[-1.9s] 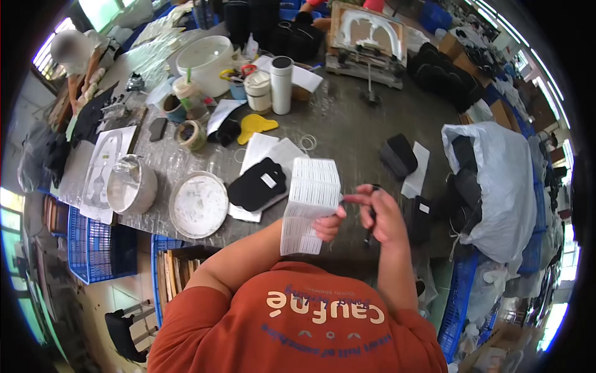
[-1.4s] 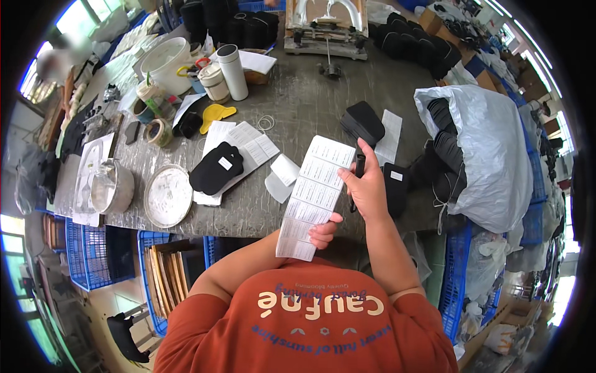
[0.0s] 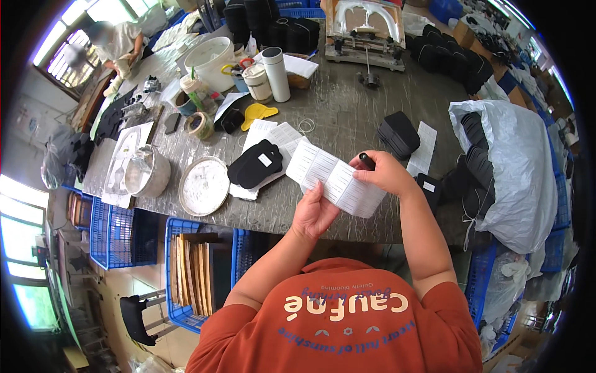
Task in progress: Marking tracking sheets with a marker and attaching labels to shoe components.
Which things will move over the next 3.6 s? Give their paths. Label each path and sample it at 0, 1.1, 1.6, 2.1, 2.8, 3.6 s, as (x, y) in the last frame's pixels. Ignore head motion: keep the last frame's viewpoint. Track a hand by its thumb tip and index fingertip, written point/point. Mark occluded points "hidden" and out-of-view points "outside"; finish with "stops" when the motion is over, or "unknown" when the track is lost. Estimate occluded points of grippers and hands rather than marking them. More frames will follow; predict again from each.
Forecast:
black marker pen: (367, 161) (376, 173) (378, 196) (382, 202) (397, 206) (384, 236)
black marker cap: hidden hidden (380, 217) (379, 223) (381, 220) (362, 234)
white label strip: (335, 179) (341, 179) (343, 180) (354, 176) (371, 178) (351, 218)
left hand: (319, 179)/(330, 168) (316, 174)/(324, 162) (338, 172)/(343, 169) (351, 168)/(353, 166) (349, 199)/(357, 186) (355, 246)/(359, 225)
right hand: (354, 176)/(352, 166) (366, 187)/(366, 181) (359, 197)/(359, 195) (365, 196)/(366, 197) (405, 185)/(394, 192) (377, 229)/(373, 232)

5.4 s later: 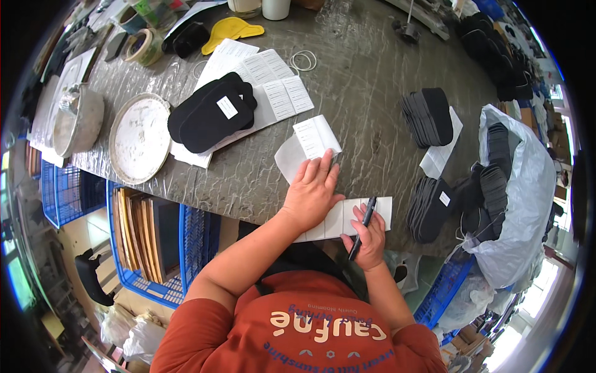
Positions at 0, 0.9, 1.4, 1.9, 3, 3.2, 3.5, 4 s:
black marker pen: (364, 224) (366, 236) (385, 239) (417, 239) (356, 227) (359, 228) (357, 226) (365, 227)
black marker cap: (354, 252) (336, 237) (351, 231) (318, 245) (324, 239) stops
left hand: (338, 198)/(335, 167) (326, 247)/(325, 236) (341, 238)/(340, 219) (315, 252)/(304, 262) (317, 245)/(316, 235) stops
right hand: (343, 235)/(353, 224) (361, 228)/(356, 232) (376, 223)/(366, 237) (406, 234)/(401, 230) (341, 216)/(351, 219) (343, 215)/(353, 219) (344, 213)/(353, 219) (350, 213)/(359, 218)

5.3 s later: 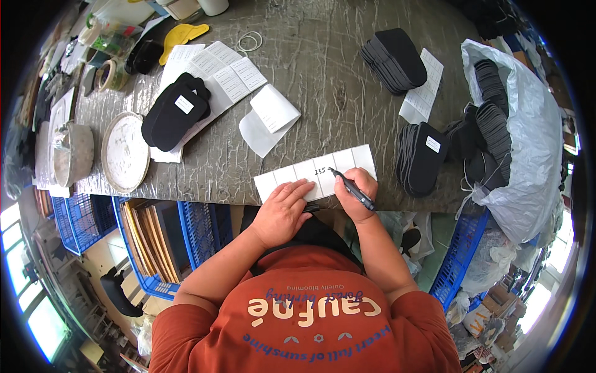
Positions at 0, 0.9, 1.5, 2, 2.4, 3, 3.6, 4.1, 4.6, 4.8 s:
black marker pen: (353, 189) (366, 210) (351, 214) (364, 181) (410, 120) (185, 93) (194, 104) (193, 110) (215, 102) (221, 97)
black marker cap: (312, 209) (302, 198) (313, 219) (336, 188) (373, 126) (180, 100) hidden hidden hidden hidden
white label strip: (315, 174) (315, 174) (315, 174) (316, 174) (289, 162) (125, 101) (105, 107) (107, 101) (152, 89) (173, 92)
stack of black shoe pieces: (176, 112) (176, 112) (176, 112) (176, 112) (176, 112) (176, 112) (178, 124) (173, 125) (186, 132) (191, 130)
stack of white label sheets: (220, 78) (220, 78) (220, 78) (220, 78) (220, 78) (220, 78) (182, 110) (167, 111) (168, 120) (163, 118)
left hand: (306, 217)/(302, 208) (299, 206)/(299, 193) (306, 227)/(305, 217) (300, 211)/(297, 182) (233, 181)/(240, 165) (103, 139)/(101, 124) (95, 144)/(95, 135) (101, 140)/(101, 130) (145, 146)/(144, 121) (170, 150)/(171, 125)
right hand: (336, 178)/(345, 182) (353, 202)/(351, 200) (336, 207)/(343, 216) (368, 168)/(367, 183) (413, 105)/(403, 97) (191, 85)/(183, 89) (213, 98)/(188, 92) (200, 95)/(191, 96) (215, 106)/(209, 103) (217, 106)/(211, 104)

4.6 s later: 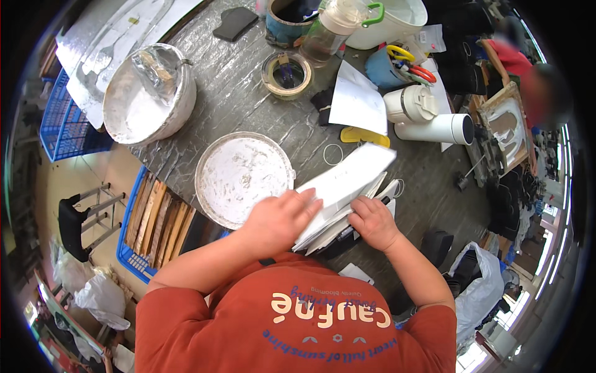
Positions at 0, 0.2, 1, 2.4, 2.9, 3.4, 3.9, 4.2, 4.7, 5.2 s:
black marker pen: (359, 224) (363, 223) (366, 244) (337, 232) (346, 225) (392, 225) (393, 228) (413, 203) (424, 225) (424, 223)
black marker cap: hidden hidden (348, 252) hidden (336, 228) hidden hidden hidden (405, 239) (407, 235)
white label strip: (343, 184) (342, 188) (346, 193) (363, 241) stops
white label strip: hidden hidden (355, 159) (353, 214) (323, 212) (348, 216) (356, 213) (381, 210) (376, 181) (377, 179)
stack of black shoe pieces: (340, 243) (343, 244) (345, 262) (349, 250) stops
stack of white label sheets: (335, 224) (338, 225) (345, 240) (344, 230) stops
left hand: (295, 220)/(314, 201) (305, 231)/(321, 213) (323, 200)/(321, 189) (317, 218)/(330, 217) (285, 195)/(296, 197) (346, 194)/(353, 198) (357, 194)/(361, 198) (362, 217)/(369, 208) (354, 181)/(363, 173) (358, 183)/(365, 174)
right hand: (354, 223)/(354, 219) (354, 223)/(354, 220) (355, 240)/(355, 238) (345, 233)/(343, 212) (342, 230)/(344, 212) (372, 215)/(370, 222) (377, 217)/(379, 213) (397, 200)/(403, 176) (423, 213)/(409, 198) (414, 212)/(412, 194)

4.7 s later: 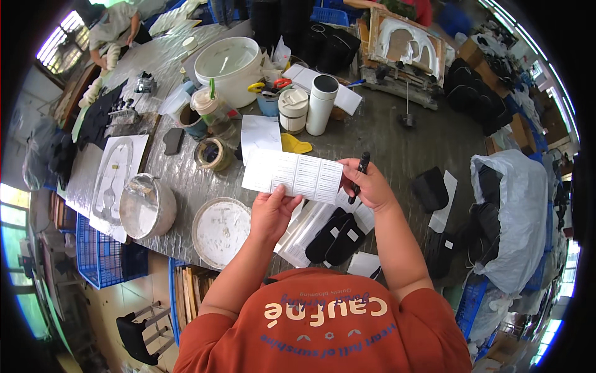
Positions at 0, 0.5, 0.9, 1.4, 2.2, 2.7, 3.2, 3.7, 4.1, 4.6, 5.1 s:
black marker pen: (359, 175) (360, 173) (359, 173) (352, 187) (329, 199) (314, 186) (308, 194) (310, 191) stops
black marker cap: (352, 198) (355, 194) (354, 193) (346, 214) (309, 214) (306, 226) stops
white label strip: (293, 175) (295, 174) (293, 174) (290, 188) (277, 193) stops
left hand: (279, 187)/(284, 177) (280, 186)/(285, 177) (281, 186)/(286, 178) (271, 199)/(273, 195) (307, 226)/(299, 220) stops
right hand: (343, 167)/(330, 167) (340, 173)/(330, 162) (339, 172)/(329, 161) (342, 173)/(331, 178) (321, 190)/(322, 201) (299, 194)/(303, 190) (295, 200)/(298, 196) (296, 196)/(300, 193) stops

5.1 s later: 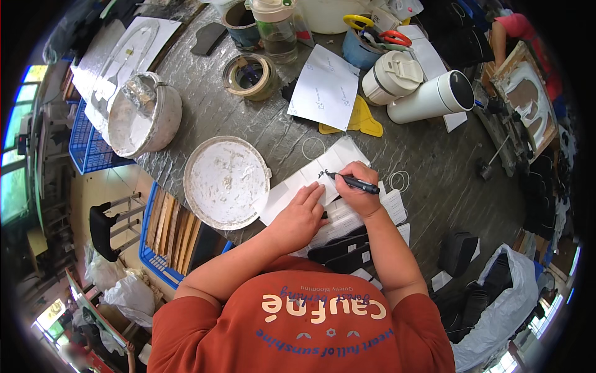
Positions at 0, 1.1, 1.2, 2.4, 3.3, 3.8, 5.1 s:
black marker pen: (355, 182) (346, 188) (345, 188) (357, 236) (383, 194) (355, 206) (362, 208)
black marker cap: (324, 214) hidden hidden (328, 238) (334, 231) (337, 227) (345, 227)
white label strip: (339, 215) (339, 215) (339, 215) (339, 215) (332, 191) (318, 181) (324, 185)
right hand: (336, 177)/(344, 177) (328, 183)/(334, 182) (328, 183)/(334, 181) (346, 228)/(349, 238) (377, 196)/(385, 169) (350, 189)/(353, 177) (356, 193)/(358, 180)

